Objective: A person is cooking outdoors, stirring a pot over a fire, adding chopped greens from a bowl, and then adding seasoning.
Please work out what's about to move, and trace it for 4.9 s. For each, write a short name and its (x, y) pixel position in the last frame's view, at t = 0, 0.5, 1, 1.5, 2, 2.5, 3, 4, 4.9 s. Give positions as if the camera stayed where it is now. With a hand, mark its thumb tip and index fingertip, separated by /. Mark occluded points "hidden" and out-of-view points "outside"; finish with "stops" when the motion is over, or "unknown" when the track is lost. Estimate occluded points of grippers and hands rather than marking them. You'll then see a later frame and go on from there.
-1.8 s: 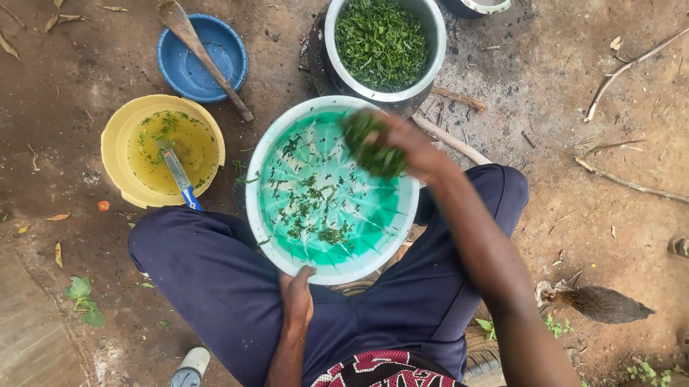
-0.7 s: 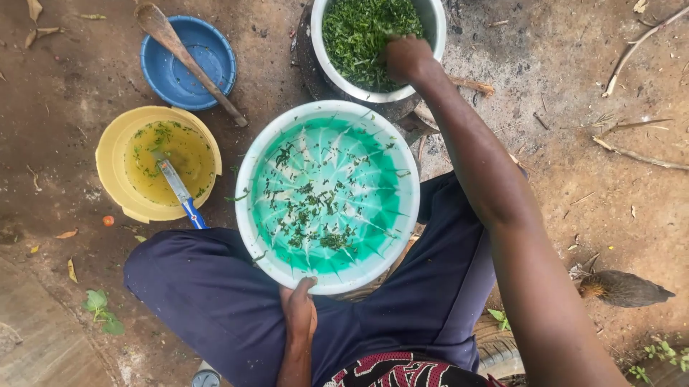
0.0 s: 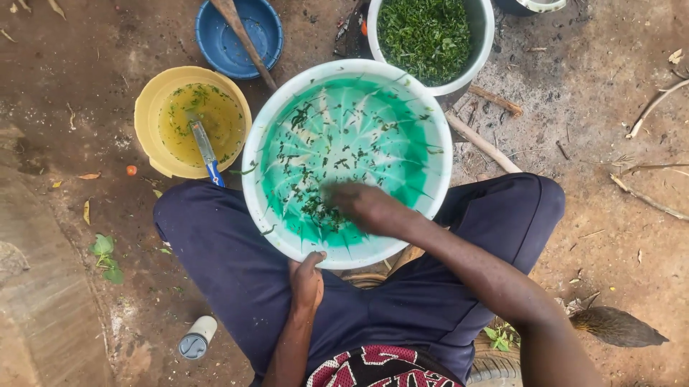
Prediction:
green and white plastic basin: (347, 164) (360, 166) (373, 173) (348, 118) (356, 121) (364, 129) (336, 124) (355, 177) (338, 144)
small clump of chopped greens: (321, 209) (328, 207) (335, 212) (354, 191) (354, 191) (357, 213) (342, 185) (440, 83) hidden
left hand: (325, 253)/(305, 233) (327, 256)/(309, 228) (329, 257)/(313, 227) (304, 227)/(276, 195) (309, 227)/(282, 194) (307, 230)/(284, 194) (303, 229)/(273, 194) (316, 243)/(295, 212) (307, 236)/(284, 205)
right hand: (343, 206)/(330, 201) (333, 187)/(319, 169) (334, 187)/(317, 171) (379, 151)/(344, 128) (372, 139)/(334, 104) (332, 179)/(297, 169) (361, 165)/(364, 125) (430, 97)/(433, 65) (365, 200)/(343, 188)

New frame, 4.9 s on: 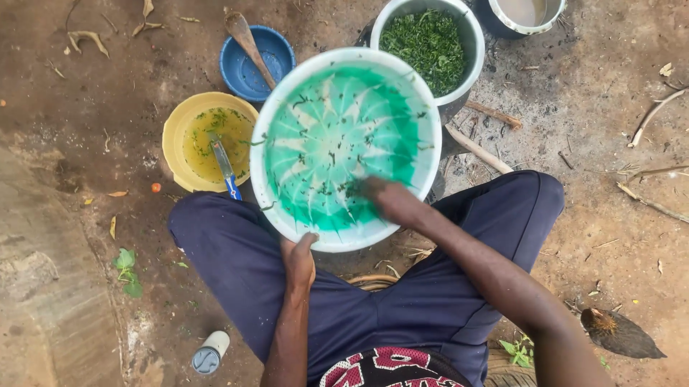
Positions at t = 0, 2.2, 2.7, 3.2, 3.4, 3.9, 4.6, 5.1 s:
green and white plastic basin: (346, 149) (163, 250) (161, 237) stops
translucent salt jar: (215, 345) (215, 345) (215, 345) (215, 345) (216, 343) (224, 332) (295, 103) (377, 95)
grey-blue jar lid: (206, 360) (206, 360) (206, 360) (206, 360) (207, 355) (213, 343) (265, 94) (401, 79)
left hand: (319, 232)/(297, 205) (192, 289)/(196, 292) (143, 378)/(139, 374) (207, 370)/(202, 369) (219, 356)/(203, 358) (234, 332)/(202, 336) (286, 126)/(265, 50) (391, 113)/(382, 61)

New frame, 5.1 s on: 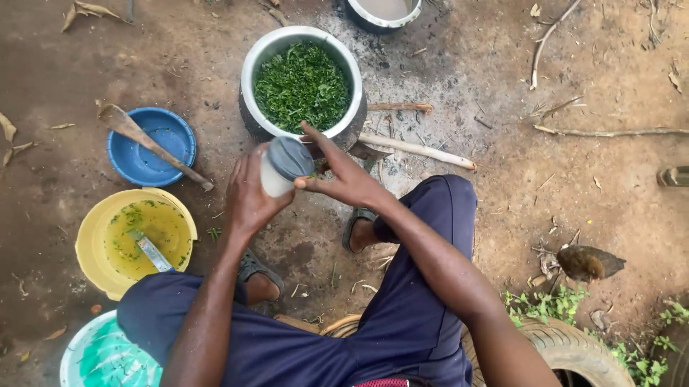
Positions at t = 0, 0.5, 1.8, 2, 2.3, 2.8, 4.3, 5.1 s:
translucent salt jar: (277, 175) (269, 211) (168, 206) (171, 208) (168, 212) (169, 209) (167, 201) (154, 185)
grey-blue jar lid: (291, 158) (277, 185) (239, 216) (237, 221) (232, 219) (234, 217) (250, 183) (320, 88)
left hand: (296, 191)/(266, 146) (289, 228)/(270, 186) (189, 209)/(168, 181) (187, 207)/(178, 186) (185, 206)/(184, 192) (187, 204)/(193, 191) (194, 198)/(132, 175) (178, 190)/(123, 162)
right hand: (291, 190)/(300, 128) (264, 200)/(263, 166) (256, 235)/(243, 170) (253, 247)/(236, 180) (246, 249)/(228, 177) (245, 242)/(232, 174) (268, 208)/(257, 142) (317, 110)/(319, 63)

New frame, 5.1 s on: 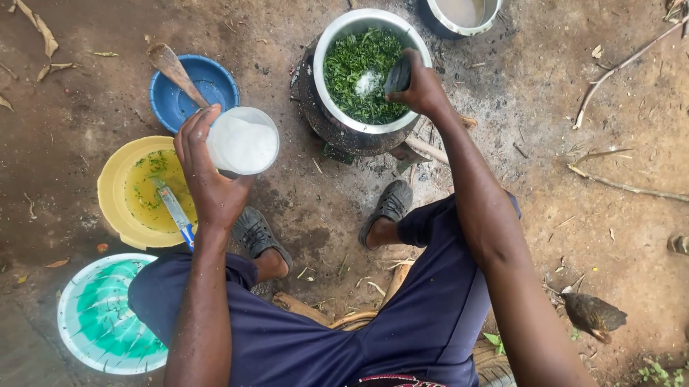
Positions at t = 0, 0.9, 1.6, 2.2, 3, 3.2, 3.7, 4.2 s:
translucent salt jar: (240, 141) (262, 147) (251, 139) (246, 140) (255, 138) (252, 130) (257, 140) (256, 132)
grey-blue jar lid: (397, 77) (320, 163) (323, 147) (397, 83) (312, 152) (308, 142) (312, 150) (311, 147)
left hand: (251, 151)/(214, 110) (259, 155)/(269, 123) (262, 152)/(228, 109) (257, 152)/(220, 112) (251, 146)/(251, 110) (255, 147)/(251, 111) (254, 144)/(250, 110) (262, 149)/(232, 102)
right hand: (384, 99)/(398, 51) (316, 193)/(314, 128) (327, 178)/(327, 111) (382, 105)/(402, 58) (310, 179)/(302, 118) stops

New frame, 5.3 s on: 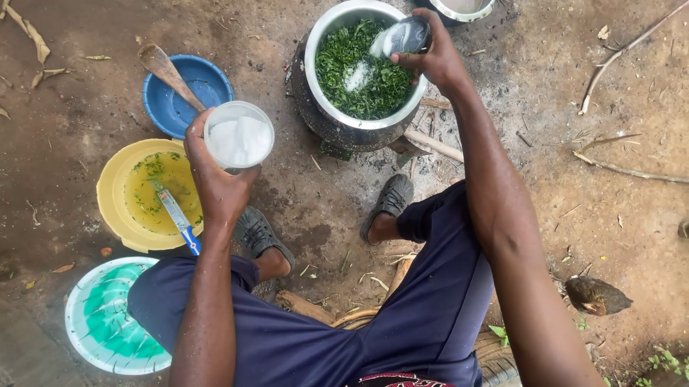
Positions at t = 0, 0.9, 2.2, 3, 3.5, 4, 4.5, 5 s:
translucent salt jar: (238, 135) (240, 141) (279, 138) (306, 143) (306, 147) (301, 161) (298, 179) (291, 189)
grey-blue jar lid: (402, 39) (403, 55) (322, 112) (317, 124) (311, 136) (310, 143) (317, 161) (308, 175)
left hand: (255, 157)/(210, 113) (257, 161)/(213, 119) (288, 167)/(256, 114) (316, 172)/(289, 115) (320, 175)/(293, 118) (323, 187)/(305, 125) (265, 158)/(285, 142) (277, 161)/(288, 165)
right hand: (397, 57)/(411, 13) (400, 80)/(407, 31) (325, 151)/(318, 71) (330, 133)/(325, 124) (322, 140)/(318, 137) (309, 166)/(284, 133) (305, 172)/(287, 142) (297, 179)/(281, 158)

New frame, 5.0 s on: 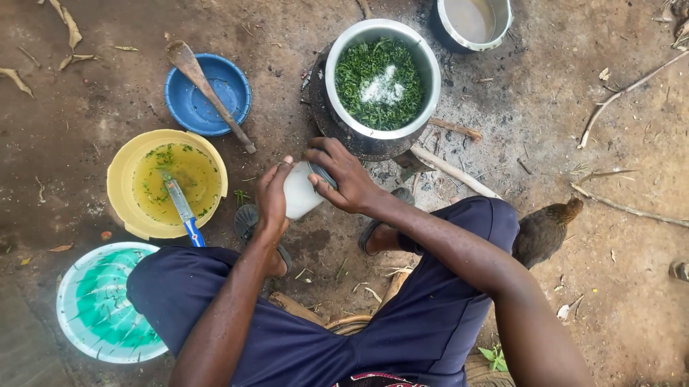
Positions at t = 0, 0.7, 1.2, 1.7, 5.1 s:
translucent salt jar: (301, 189) (299, 169) (299, 168) (298, 168) (189, 373)
grey-blue jar lid: (322, 175) (328, 158) (336, 160) (328, 157) (196, 380)
left hand: (292, 160)/(301, 166) (291, 154)/(293, 146) (280, 148)/(291, 144) (278, 146)/(294, 146) outside
right hand: (311, 177)/(298, 157) (326, 150)/(315, 136) (320, 159)/(317, 133) (314, 171)/(313, 131) unknown

